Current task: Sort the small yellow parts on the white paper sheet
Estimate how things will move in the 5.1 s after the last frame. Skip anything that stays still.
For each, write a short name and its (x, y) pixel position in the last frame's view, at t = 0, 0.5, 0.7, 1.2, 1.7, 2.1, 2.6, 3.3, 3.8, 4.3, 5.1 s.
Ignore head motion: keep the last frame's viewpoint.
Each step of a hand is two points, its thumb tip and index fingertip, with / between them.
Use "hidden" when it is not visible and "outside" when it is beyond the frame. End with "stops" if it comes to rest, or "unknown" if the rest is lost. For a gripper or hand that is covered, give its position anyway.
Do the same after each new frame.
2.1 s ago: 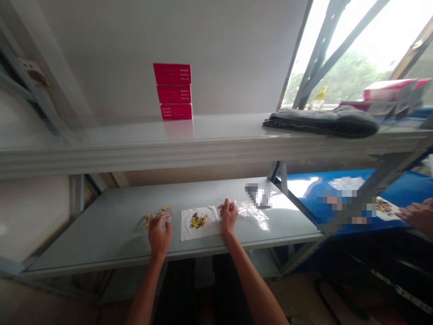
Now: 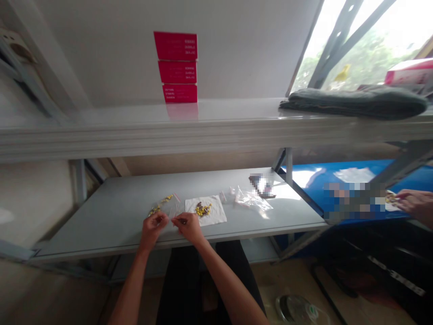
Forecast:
small clear zip bag: (168, 222) (170, 221) (172, 221) (172, 222) (178, 202) (197, 200) (197, 201) (228, 194) (230, 192) hidden hidden
small clear zip bag: hidden hidden hidden hidden hidden hidden hidden hidden (168, 206) (165, 209) (169, 216)
right hand: (172, 220)/(172, 225) (173, 221)/(171, 226) (177, 219)/(173, 224) (179, 219)/(178, 217) (187, 201)/(187, 197) (207, 198)/(204, 195) (208, 202)/(205, 203) (237, 191)/(230, 199) (220, 194)/(217, 205) (173, 210)/(169, 212) (174, 213)/(169, 217)

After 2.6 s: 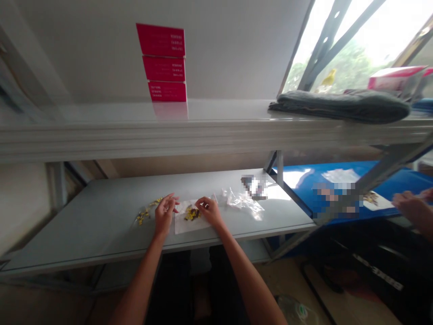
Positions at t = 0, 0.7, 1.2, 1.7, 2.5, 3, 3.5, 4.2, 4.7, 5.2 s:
small clear zip bag: (187, 205) (220, 197) (222, 195) hidden hidden hidden hidden hidden hidden hidden
small clear zip bag: hidden hidden (156, 210) (153, 214) (157, 222) (156, 221) (155, 221) (152, 221) (176, 207) (184, 208)
left hand: (174, 200)/(174, 195) (165, 210)/(169, 205) (157, 210)/(159, 208) (150, 214)/(156, 212) (159, 214)/(159, 216) (157, 215)/(158, 219) (155, 220)/(156, 223) (150, 215)/(149, 213) (173, 204)/(172, 201) (177, 204)/(177, 204)
right hand: (199, 205)/(196, 206) (228, 194)/(222, 201) (211, 197)/(209, 208) (162, 214)/(158, 217) (162, 218)/(158, 222) (160, 219)/(156, 221) (159, 222)/(153, 225) (160, 216)/(157, 213) (188, 200)/(184, 202) (194, 202)/(195, 198)

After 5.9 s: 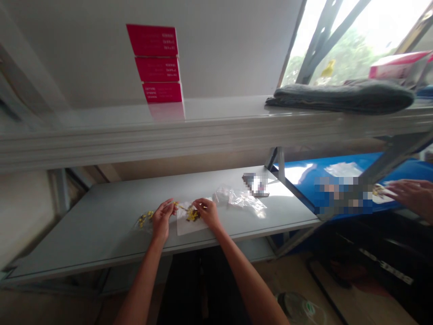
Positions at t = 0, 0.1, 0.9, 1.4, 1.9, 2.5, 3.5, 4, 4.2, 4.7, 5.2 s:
small clear zip bag: (183, 208) (185, 208) (216, 198) (221, 193) stops
small clear zip bag: hidden hidden hidden (159, 217) (160, 216) (161, 222) (163, 223) stops
left hand: (175, 205)/(173, 200) (174, 205)/(173, 200) (178, 208)/(180, 203) (162, 224)/(163, 220) (158, 212)/(161, 212) (160, 216)/(159, 216) (166, 218)/(166, 219) (164, 217)/(165, 219) (165, 218)/(165, 218) (164, 221)/(166, 221) (163, 224)/(164, 224)
right hand: (195, 203)/(193, 204) (195, 203)/(194, 204) (218, 193)/(217, 193) (220, 197)/(224, 191) (180, 213)/(177, 209) (164, 221)/(163, 225) (168, 221)/(165, 227) (169, 220)/(167, 224) (167, 220)/(165, 223) (169, 222)/(167, 226) (169, 223)/(167, 214)

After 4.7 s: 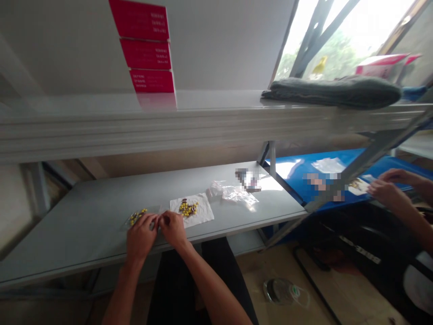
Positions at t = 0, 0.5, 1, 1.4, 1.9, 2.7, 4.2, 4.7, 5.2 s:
small clear zip bag: (157, 222) (158, 220) (175, 205) (180, 200) (182, 196) (216, 192) hidden hidden hidden
small clear zip bag: hidden hidden hidden hidden hidden (153, 215) (159, 221) stops
left hand: (157, 218)/(159, 217) (156, 221)/(157, 221) (168, 203)/(165, 199) (172, 200)/(170, 193) (175, 202)/(175, 197) (156, 219)/(158, 212) (162, 217)/(163, 217) stops
right hand: (162, 218)/(159, 223) (162, 220)/(160, 210) (188, 195)/(182, 190) (190, 199)/(189, 200) (192, 199)/(190, 201) (223, 187)/(214, 195) (162, 217)/(164, 223) (160, 218)/(163, 224) (164, 214)/(166, 224)

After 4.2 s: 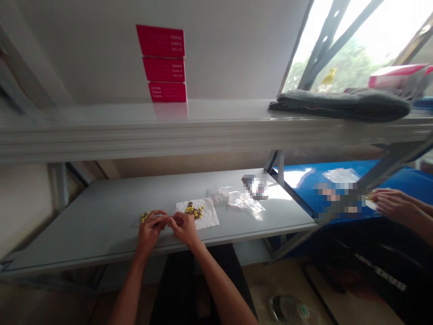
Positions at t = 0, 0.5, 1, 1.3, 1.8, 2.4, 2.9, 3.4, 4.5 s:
small clear zip bag: (166, 223) (167, 223) (167, 222) (170, 223) (169, 221) (166, 226) (166, 218) (169, 219) (193, 204)
left hand: (169, 219)/(170, 220) (166, 219)/(167, 217) (167, 220)/(167, 218) (170, 221)/(173, 224) (169, 221)/(170, 221) (164, 218)/(163, 219) (162, 213)/(162, 204) (163, 215)/(162, 206) (188, 198)/(186, 192)
right hand: (169, 219)/(170, 225) (167, 220)/(170, 226) (171, 216)/(172, 226) (172, 217)/(174, 228) (173, 222)/(174, 231) (174, 223)/(174, 226) (176, 215)/(170, 216) (175, 216)/(177, 211) (203, 204)/(201, 203)

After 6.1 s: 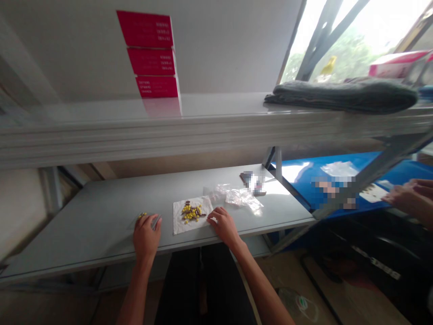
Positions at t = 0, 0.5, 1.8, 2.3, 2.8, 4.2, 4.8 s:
small clear zip bag: (148, 220) (154, 215) (160, 223) (163, 219) (169, 222) (186, 202) (188, 203)
left hand: (161, 219)/(161, 217) (158, 216)/(155, 213) (165, 220)/(165, 219) (165, 221)/(167, 222) (167, 224)/(166, 229) (178, 196)/(176, 191) (176, 197)/(177, 194)
right hand: (208, 217)/(206, 219) (184, 212)/(179, 214) (168, 221)/(165, 224) (169, 221)/(167, 225) (178, 217)/(175, 215) (199, 201)/(198, 201) (199, 202)/(200, 203)

